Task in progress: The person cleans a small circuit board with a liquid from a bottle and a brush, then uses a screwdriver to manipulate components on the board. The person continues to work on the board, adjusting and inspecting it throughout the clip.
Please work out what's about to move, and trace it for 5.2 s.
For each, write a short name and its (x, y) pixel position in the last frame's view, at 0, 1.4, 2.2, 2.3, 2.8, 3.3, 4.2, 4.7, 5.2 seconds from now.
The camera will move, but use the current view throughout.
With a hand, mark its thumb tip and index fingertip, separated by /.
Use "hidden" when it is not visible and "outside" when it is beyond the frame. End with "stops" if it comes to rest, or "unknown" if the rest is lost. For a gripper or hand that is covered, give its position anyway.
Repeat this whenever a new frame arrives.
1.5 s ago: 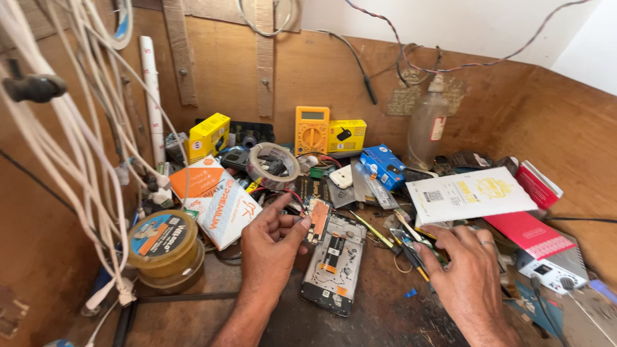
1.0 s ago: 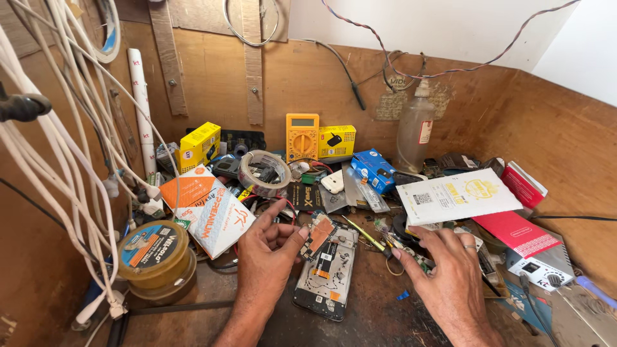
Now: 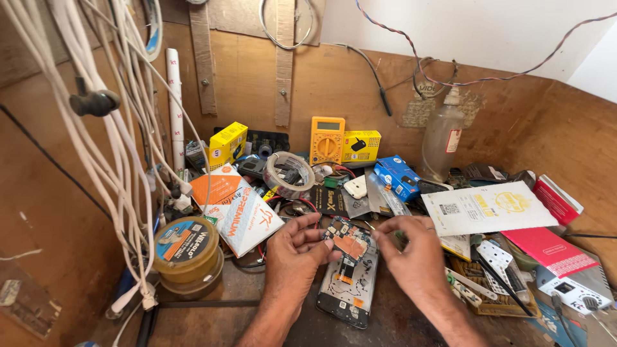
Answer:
small circuit board with copper shielding: (347, 240) (339, 232) (337, 231) stops
left hand: (328, 242)/(318, 217) (326, 239)/(328, 228) (332, 248)/(329, 215) stops
right hand: (376, 238)/(382, 234) (372, 226)/(364, 224) (358, 223)/(352, 226) (355, 224)/(351, 228) (344, 227)/(342, 232) (351, 228)/(344, 230) (355, 242)/(352, 223) stops

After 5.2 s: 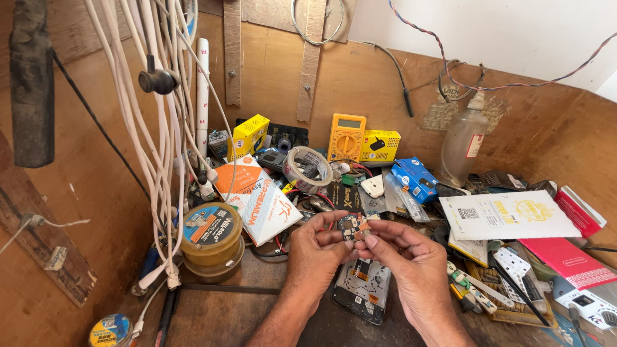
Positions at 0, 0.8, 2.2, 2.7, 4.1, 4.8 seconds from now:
small circuit board with copper shielding: (355, 227) (359, 229) (372, 232) (357, 230) stops
left hand: (351, 245)/(346, 215) (346, 246)/(344, 217) (352, 230)/(357, 221) (346, 236)/(349, 229) stops
right hand: (374, 240)/(371, 225) (384, 238)/(378, 223) (383, 242)/(384, 234) (384, 238)/(381, 232) (385, 238)/(378, 239) (386, 237)/(379, 239)

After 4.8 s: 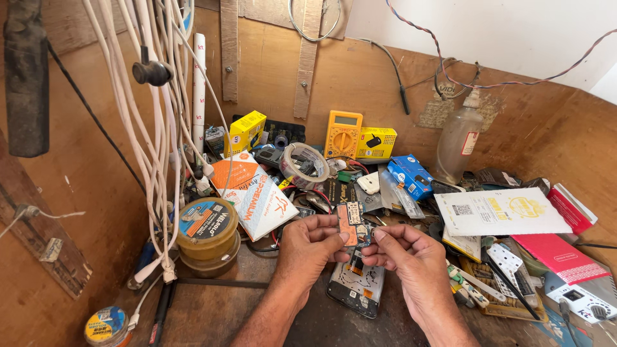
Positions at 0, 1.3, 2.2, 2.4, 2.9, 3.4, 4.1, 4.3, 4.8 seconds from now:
small circuit board with copper shielding: (353, 225) (338, 217) (344, 220) (344, 221) (331, 216) (356, 224) stops
left hand: (346, 233)/(342, 223) (337, 222)/(322, 199) (340, 225)/(340, 214) (335, 230)/(338, 215) (329, 220)/(326, 207) (349, 223)/(353, 223) (356, 230)/(361, 231) (357, 231)/(359, 232) (357, 228)/(355, 237)
right hand: (382, 233)/(375, 234) (412, 225)/(406, 219) (396, 232)/(387, 224) (393, 230)/(384, 224) (397, 226)/(388, 229) (389, 227)/(381, 230) (372, 230)/(370, 234) stops

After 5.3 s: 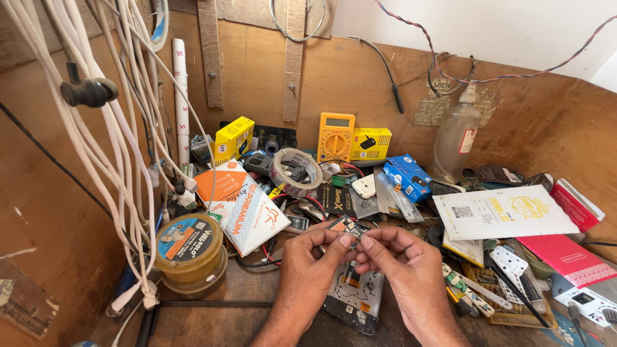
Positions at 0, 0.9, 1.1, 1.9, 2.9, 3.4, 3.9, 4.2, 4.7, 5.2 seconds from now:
small circuit board with copper shielding: (347, 232) (346, 236) (346, 235) (348, 237) (352, 238) (351, 239) (354, 239) (353, 237) (330, 232) (325, 236)
left hand: (348, 238)/(352, 241) (349, 243)/(354, 243) (350, 243)/(353, 245) (351, 243)/(356, 246) (349, 240)/(355, 242) (351, 241)/(356, 244) (352, 244)/(355, 247) (346, 240)/(351, 242) (330, 235)/(337, 229) (322, 240)/(312, 212)
right hand: (368, 241)/(362, 238) (366, 245)/(364, 232) (366, 246)/(363, 233) (369, 247)/(364, 232) (375, 243)/(365, 245) (374, 242)/(370, 250) (372, 244)/(371, 251) (375, 244)/(371, 250) (379, 248)/(375, 252) (380, 250)/(375, 254)

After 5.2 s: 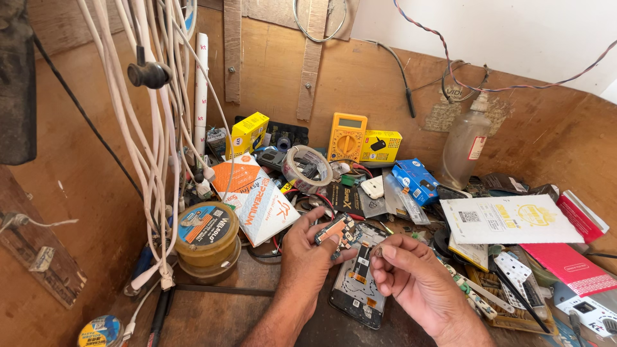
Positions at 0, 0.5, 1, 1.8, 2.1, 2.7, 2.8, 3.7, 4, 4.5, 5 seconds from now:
small circuit board with copper shielding: (335, 233) (341, 237) (342, 236) (348, 238) (347, 235) (344, 235) (344, 235) (348, 235) (349, 236) (347, 232) (353, 238)
left hand: (333, 237)/(324, 210) (336, 238)/(335, 215) (345, 241)/(340, 216) (345, 240)/(343, 219) (343, 238)/(342, 221) (343, 236)/(342, 218) (343, 237)/(342, 218) (344, 239)/(347, 220) (346, 239)/(348, 220) (345, 234)/(339, 220) (350, 242)/(343, 219)
right hand: (390, 249)/(385, 253) (392, 235)/(383, 225) (388, 218)/(377, 209) (383, 228)/(375, 218) (382, 229)/(374, 222) (377, 234)/(371, 233) (377, 235)/(371, 234) (375, 237)/(368, 238) (372, 237)/(368, 239) (383, 228)/(377, 226) (384, 225)/(377, 222)

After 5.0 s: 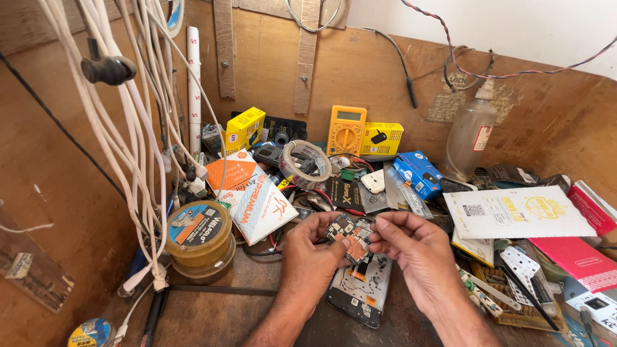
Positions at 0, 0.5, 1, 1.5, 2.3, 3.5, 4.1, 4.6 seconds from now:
left hand: (348, 241)/(341, 217) (351, 241)/(348, 218) (352, 242)/(350, 226) (352, 244)/(352, 228) (346, 232)/(352, 229) (343, 226)/(349, 232) stops
right hand: (383, 224)/(377, 220) (363, 224)/(362, 222) (355, 226)/(356, 225) (358, 225)/(358, 227) (358, 227)/(359, 229) (362, 221)/(361, 221) (365, 223)/(366, 218) (352, 235)/(360, 228)

